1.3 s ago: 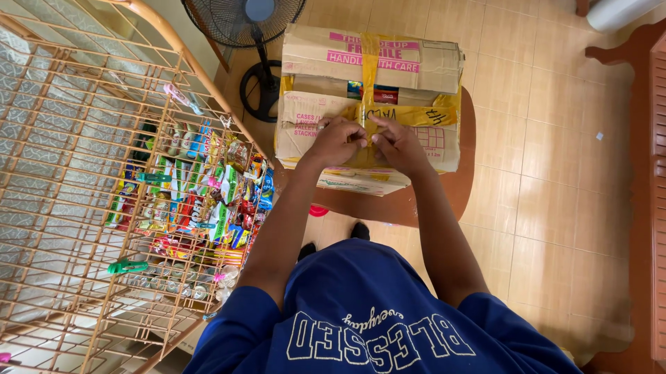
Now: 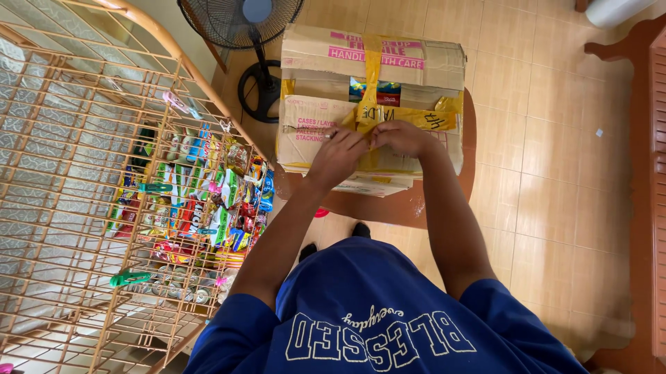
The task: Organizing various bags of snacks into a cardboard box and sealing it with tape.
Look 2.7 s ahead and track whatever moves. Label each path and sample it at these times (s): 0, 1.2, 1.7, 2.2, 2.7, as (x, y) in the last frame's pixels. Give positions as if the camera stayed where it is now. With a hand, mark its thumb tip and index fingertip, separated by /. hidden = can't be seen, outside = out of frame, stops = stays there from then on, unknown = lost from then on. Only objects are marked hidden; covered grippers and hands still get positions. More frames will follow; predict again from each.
left hand: (357, 152)/(366, 145) (338, 132)/(326, 117) (305, 86)/(289, 89) (293, 85)/(286, 81) (294, 88)/(288, 80)
right hand: (376, 143)/(374, 146) (360, 137)/(373, 107) (400, 116)/(454, 90) (418, 109)/(461, 96) (430, 124)/(464, 103)

